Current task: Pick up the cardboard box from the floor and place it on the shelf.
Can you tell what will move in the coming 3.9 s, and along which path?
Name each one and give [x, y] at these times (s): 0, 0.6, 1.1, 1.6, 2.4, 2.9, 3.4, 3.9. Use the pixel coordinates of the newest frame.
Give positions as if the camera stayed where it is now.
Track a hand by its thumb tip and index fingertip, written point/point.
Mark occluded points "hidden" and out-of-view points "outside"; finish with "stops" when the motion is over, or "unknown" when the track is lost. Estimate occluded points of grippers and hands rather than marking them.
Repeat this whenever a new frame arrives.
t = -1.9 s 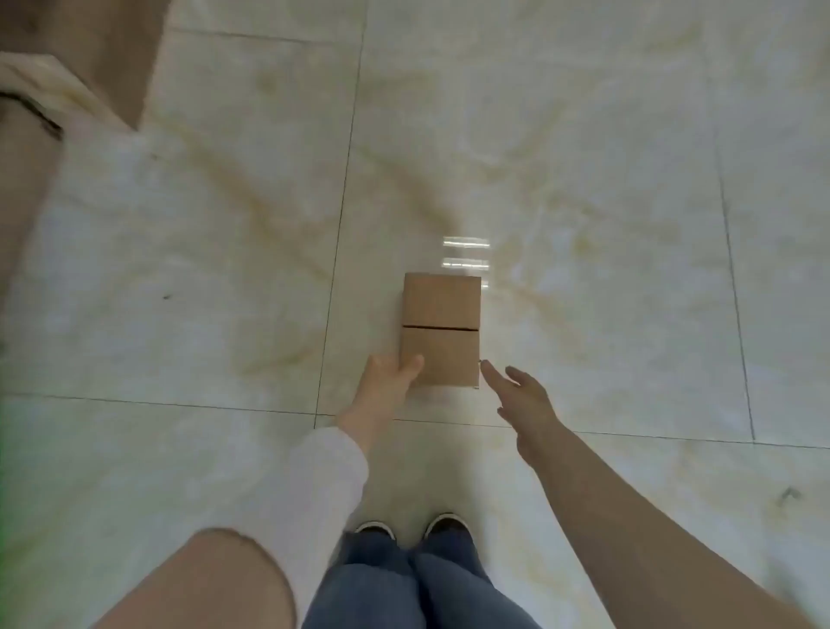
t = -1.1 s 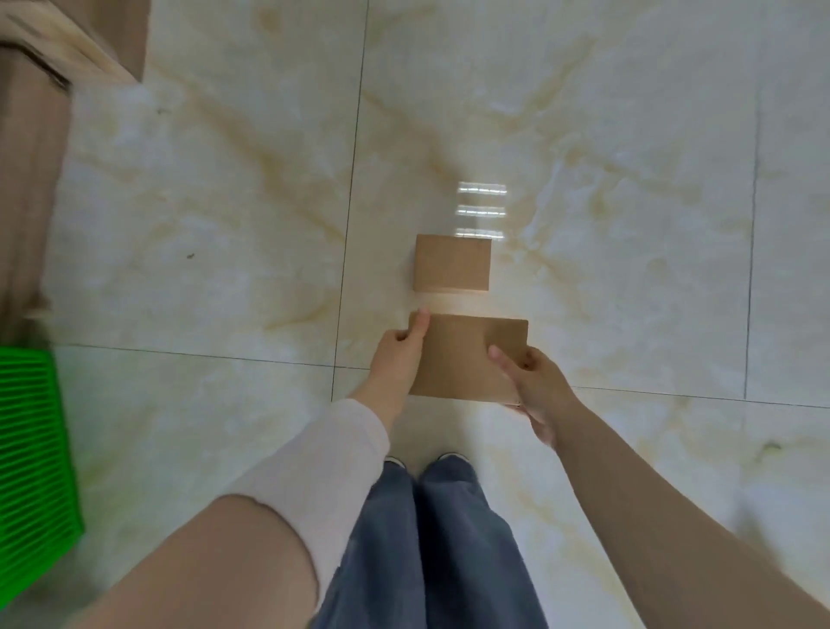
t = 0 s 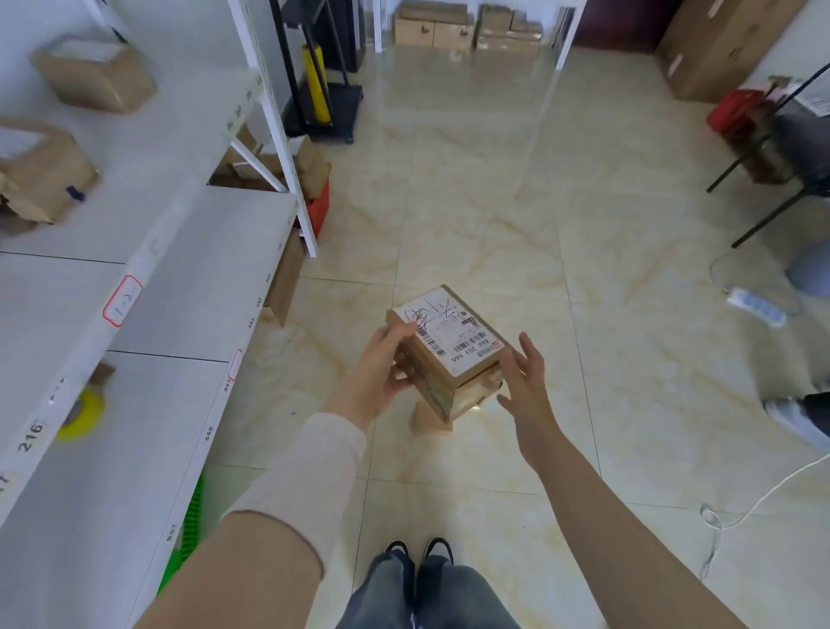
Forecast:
cardboard box labeled 866 303 666: [449, 353] [450, 411] [474, 359] [474, 345] [496, 331] [507, 363] [608, 296] [649, 150]
left hand: [419, 326]/[420, 332] [447, 399]/[462, 355] [466, 353]/[445, 332] [447, 341]/[438, 318] [464, 326]/[458, 303] [484, 355]/[476, 342] [591, 287]/[576, 283] [632, 145]/[617, 148]
right hand: [494, 351]/[513, 330] [470, 391]/[449, 361] [501, 353]/[516, 317] [509, 348]/[508, 323] [544, 340]/[527, 318] [546, 374]/[536, 355] [643, 300]/[627, 297] [678, 143]/[656, 150]

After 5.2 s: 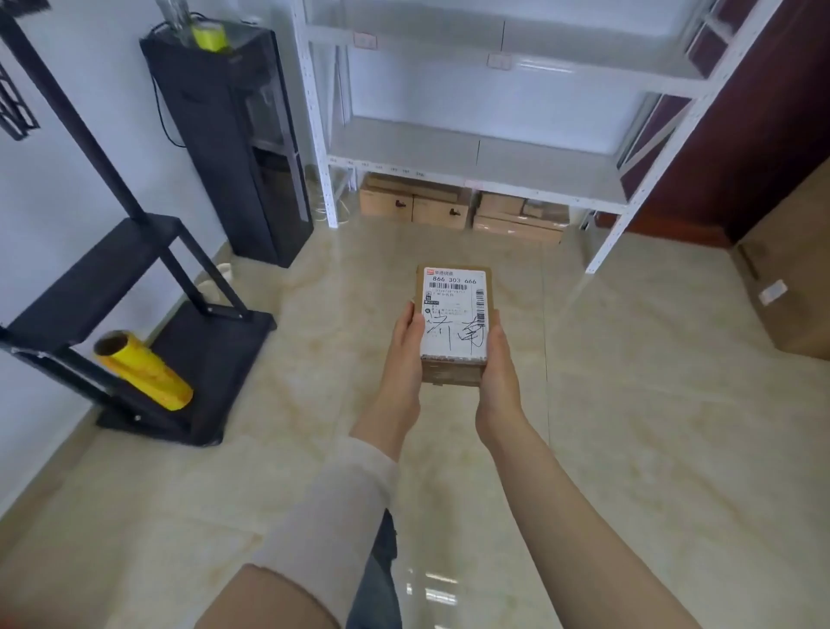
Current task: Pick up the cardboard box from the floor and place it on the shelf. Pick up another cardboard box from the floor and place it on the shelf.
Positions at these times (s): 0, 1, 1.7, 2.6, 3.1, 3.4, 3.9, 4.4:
cardboard box labeled 866 303 666: [454, 324] [390, 25] outside outside outside outside outside outside
left hand: [422, 315]/[416, 299] [375, 2]/[375, 22] outside [361, 1]/outside [365, 13]/outside [370, 9]/outside [372, 8]/outside [343, 11]/[340, 12]
right hand: [491, 322]/[482, 306] [406, 23]/[403, 25] outside [375, 4]/[392, 2] [370, 14]/[386, 4] [374, 10]/[389, 1] [377, 11]/[396, 2] [374, 12]/[389, 7]

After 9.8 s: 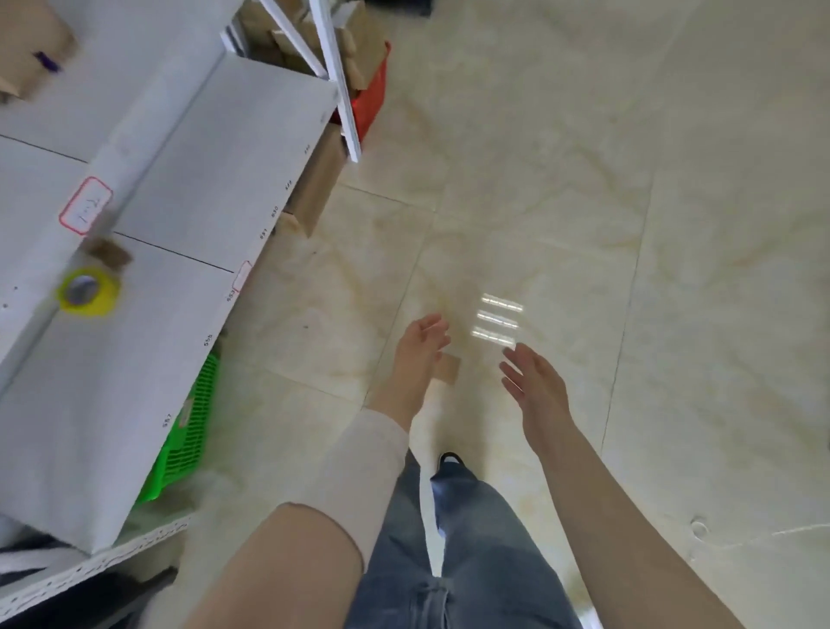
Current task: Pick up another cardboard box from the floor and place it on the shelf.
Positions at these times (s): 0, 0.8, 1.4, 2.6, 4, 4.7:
cardboard box labeled 900 F26 003: [445, 368] [445, 368] [437, 348] [463, 224] [485, 232] [487, 218]
left hand: [445, 323]/[440, 316] [432, 356]/[419, 348] [426, 328]/[418, 330] [431, 175]/[443, 211] [460, 228]/[464, 221] [441, 206]/[455, 194]
right hand: [514, 349]/[512, 347] [453, 365]/[464, 367] [453, 349]/[461, 346] [447, 245]/[553, 182] [503, 246]/[529, 220] [533, 236]/[519, 217]

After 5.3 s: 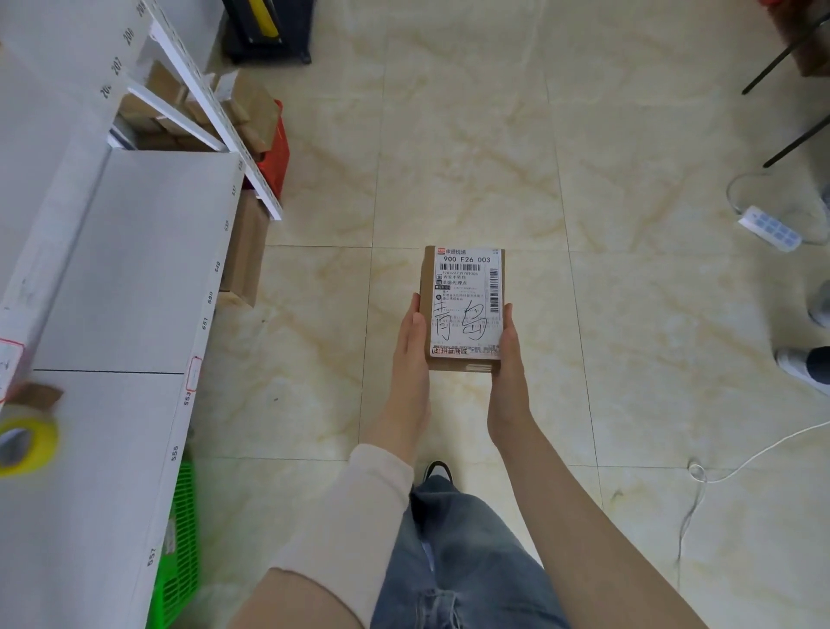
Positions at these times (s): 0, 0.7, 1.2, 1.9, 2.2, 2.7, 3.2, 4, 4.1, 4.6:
cardboard box labeled 900 F26 003: [463, 309] [455, 98] outside outside outside outside outside outside outside outside
left hand: [428, 307]/[427, 290] [429, 76]/[430, 96] outside outside outside outside outside outside outside outside
right hand: [505, 325]/[498, 302] [486, 95]/[486, 96] outside outside outside outside outside outside outside outside

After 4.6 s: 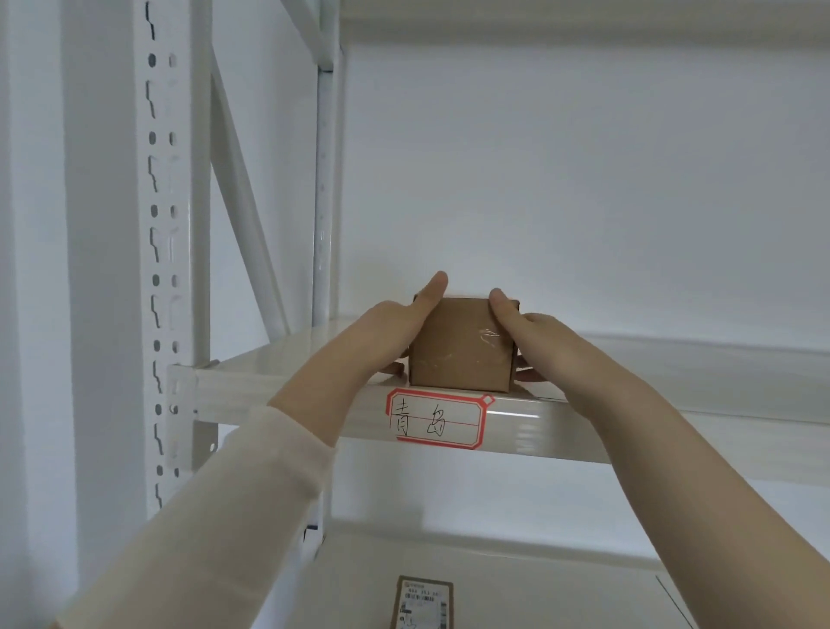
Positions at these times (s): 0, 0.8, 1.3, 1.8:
cardboard box labeled 900 F26 003: [462, 344] [459, 330] stops
left hand: [446, 270]/[426, 319] [458, 337]/[434, 324] [458, 333]/[441, 319] [439, 327]/[400, 293]
right hand: [485, 289]/[485, 340] [469, 326]/[471, 322] [470, 324]/[473, 322] [467, 337]/[512, 307]

